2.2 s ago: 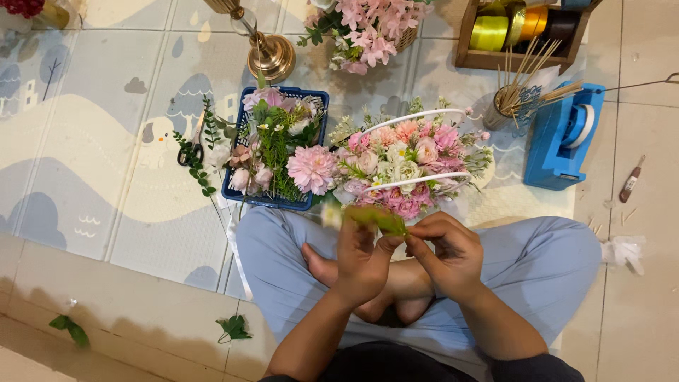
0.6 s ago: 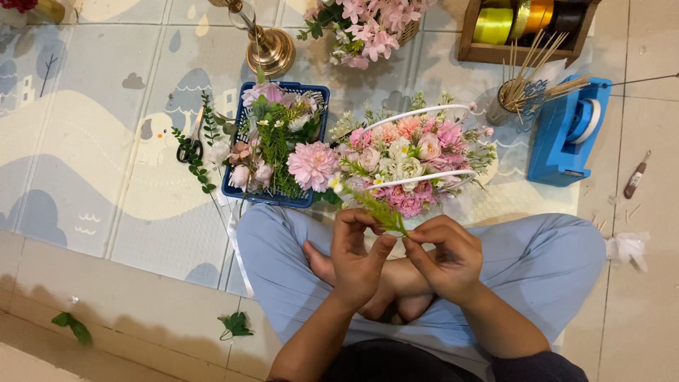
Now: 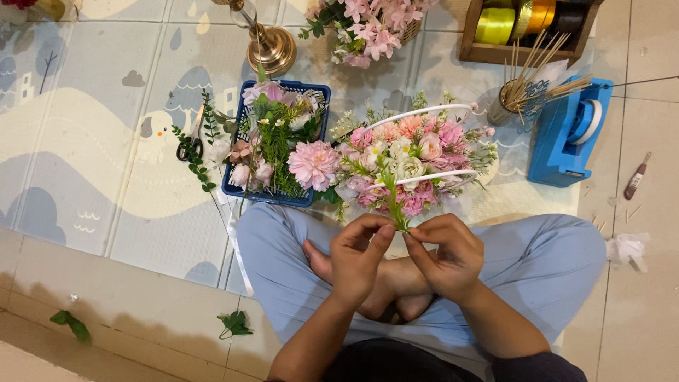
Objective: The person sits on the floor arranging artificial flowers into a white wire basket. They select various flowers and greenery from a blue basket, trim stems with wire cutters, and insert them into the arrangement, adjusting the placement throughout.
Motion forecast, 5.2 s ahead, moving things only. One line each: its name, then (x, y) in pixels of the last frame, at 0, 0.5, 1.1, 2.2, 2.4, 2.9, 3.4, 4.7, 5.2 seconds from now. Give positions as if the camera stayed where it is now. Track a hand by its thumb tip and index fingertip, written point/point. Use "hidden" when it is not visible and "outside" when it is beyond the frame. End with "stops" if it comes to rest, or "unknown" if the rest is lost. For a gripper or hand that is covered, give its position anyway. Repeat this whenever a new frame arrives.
green sprig with small white flowers: (393, 197) (385, 203) (391, 201) (369, 207) (362, 214) (363, 208) (363, 215) (495, 174) (548, 167)
left hand: (392, 225)/(392, 224) (386, 222)/(386, 220) (386, 224)/(384, 219) (386, 229)/(386, 220) (383, 228)/(383, 218) (381, 229)/(382, 214) (380, 230)/(375, 217) (373, 227)/(359, 207) (398, 193)/(371, 132)
right hand: (406, 233)/(413, 232) (397, 234)/(402, 238) (399, 235)/(403, 235) (391, 237)/(400, 229) (392, 235)/(397, 228) (391, 233)/(396, 228) (382, 233)/(377, 228) (439, 207)/(447, 203) (489, 191)/(503, 188)

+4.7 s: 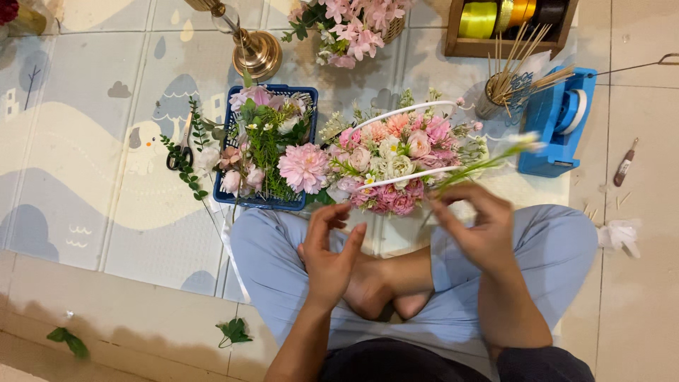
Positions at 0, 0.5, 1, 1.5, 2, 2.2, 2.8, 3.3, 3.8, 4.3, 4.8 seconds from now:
green sprig with small white flowers: (480, 167) (532, 156) (540, 155) (542, 150) (545, 147) (548, 148) (565, 146) (561, 145) (561, 144) (570, 143) (564, 141)
white-handled basket of pink flowers: (399, 157) (399, 157) (405, 159) (405, 158) (400, 161) (393, 162) (397, 157) (405, 164) (400, 152) (389, 170) (402, 170)
left hand: (362, 225)/(347, 207) (384, 190)/(354, 130) (405, 165)/(394, 102) (426, 153)/(408, 124) (426, 139)/(399, 136) (410, 114)/(407, 120) (376, 97)/(377, 102) (361, 106)/(373, 104) (368, 106)/(378, 106) (407, 111)/(415, 120) (418, 137)/(418, 131)
right hand: (427, 202)/(434, 198) (475, 184)/(489, 180) (483, 184)/(495, 183) (484, 182)/(494, 180) (488, 180)/(498, 178) (491, 178)/(502, 177) (511, 175)/(518, 173) (506, 175)/(513, 172) (505, 175)/(514, 174) (514, 172)/(523, 172) (508, 173)/(516, 172)

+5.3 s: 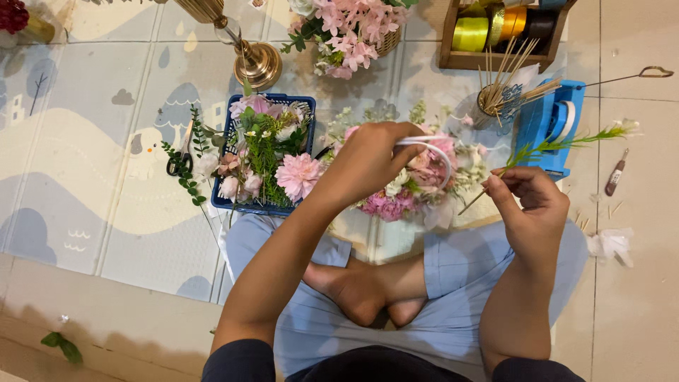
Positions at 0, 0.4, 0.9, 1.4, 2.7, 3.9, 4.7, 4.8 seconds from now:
green sprig with small white flowers: (543, 149) (540, 147) (506, 149) (485, 105) (530, 134) (445, 117) (470, 117) (478, 115)
left hand: (421, 149)/(424, 140) (409, 146)/(412, 117) (362, 176)/(339, 129) (360, 155)/(343, 121) (340, 199)/(311, 175) (365, 148)/(348, 113) (404, 164)/(401, 147) (403, 164)/(398, 149)
right hand: (492, 180)/(500, 178) (489, 178)/(497, 177) (466, 177)/(476, 173) (471, 143)/(463, 147) (492, 149)/(498, 153) (452, 157)/(450, 162) (459, 151)/(456, 154) (467, 149)/(463, 153)

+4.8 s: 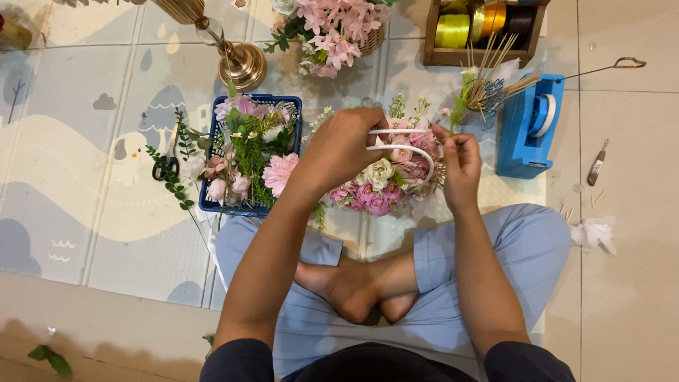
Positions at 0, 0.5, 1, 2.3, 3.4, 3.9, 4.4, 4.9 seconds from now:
green sprig with small white flowers: (460, 106) (503, 102) (508, 98) (514, 110) (497, 113) (482, 107) (500, 113) (534, 113)
white-handled basket of pink flowers: (382, 163) (383, 175) (376, 173) (385, 175) (377, 165) (379, 165) (382, 169) (388, 189)
left hand: (388, 156)/(382, 141) (395, 156)/(385, 141) (396, 133)/(378, 135) (381, 130)/(393, 116) (360, 139)/(361, 121) (355, 165)/(323, 112) (388, 158)/(382, 146) (377, 134)/(378, 126)
right hand: (451, 140)/(448, 144) (491, 133)/(485, 136) (492, 132)/(488, 134) (479, 133)/(481, 136) (461, 139)/(468, 140) (448, 142)/(452, 146) (471, 136)/(473, 141) (499, 136)/(504, 142)

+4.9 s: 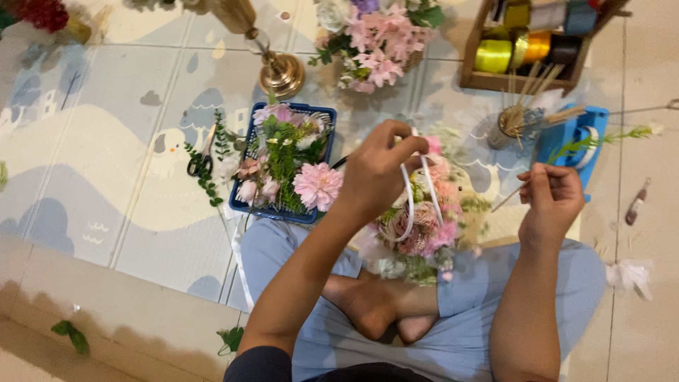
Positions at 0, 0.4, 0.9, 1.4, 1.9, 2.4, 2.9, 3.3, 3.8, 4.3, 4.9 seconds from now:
green sprig with small white flowers: (578, 146) (504, 140) (508, 140) (500, 151) (499, 151) (507, 136) (509, 137) (499, 147) (529, 161) (565, 194) (527, 245)
white-handled basket of pink flowers: (418, 208) (418, 202) (414, 194) stops
left hand: (418, 155)/(422, 149) (408, 170)/(411, 147) (269, 181)/(258, 166) (245, 179)/(248, 176) (266, 177)/(256, 158) (271, 177)/(266, 166) (253, 170)/(254, 166) (279, 180)/(245, 158) (345, 232)/(345, 206) (343, 228)/(337, 206) (361, 193)/(354, 178)
right hand: (539, 166)/(544, 173) (485, 165)/(488, 170) (491, 169)/(495, 172) (491, 179)/(494, 181) (490, 179)/(493, 180) (490, 183)/(494, 182) (498, 179)/(500, 178) (486, 181)/(491, 177) (498, 179)/(502, 179) (520, 190)/(527, 194) (507, 253)/(504, 255)

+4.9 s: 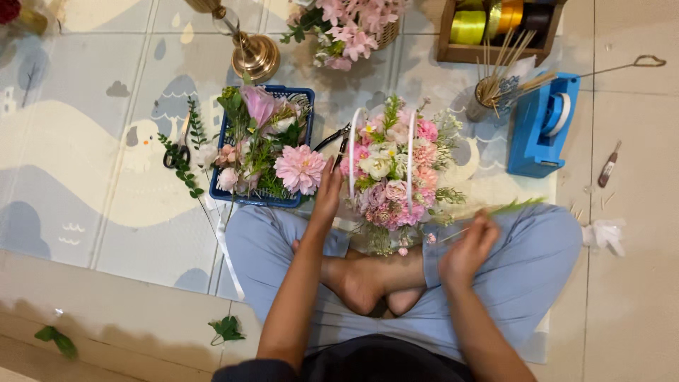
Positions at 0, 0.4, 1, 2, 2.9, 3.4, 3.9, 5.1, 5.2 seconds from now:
green sprig with small white flowers: (501, 210) (470, 151) (584, 165) (407, 256) (464, 251) (481, 249) (441, 255) (367, 243) (366, 244)
white-handled basket of pink flowers: (395, 170) (400, 166) (399, 154) stops
left hand: (337, 170)/(331, 157) (360, 187)/(347, 170) (368, 195)/(343, 182) (374, 197)/(368, 185) (378, 199)/(375, 186) (371, 194)/(372, 186) (373, 196)/(367, 185) (370, 193)/(367, 186) (369, 188)/(366, 184)
right hand: (482, 220)/(480, 222) (462, 169)/(459, 177) (534, 164)/(540, 165) (380, 223)/(389, 230) (431, 223)/(438, 233) (439, 232)/(452, 241) (410, 226)/(420, 231) (362, 217)/(365, 218) (362, 217)/(366, 219)

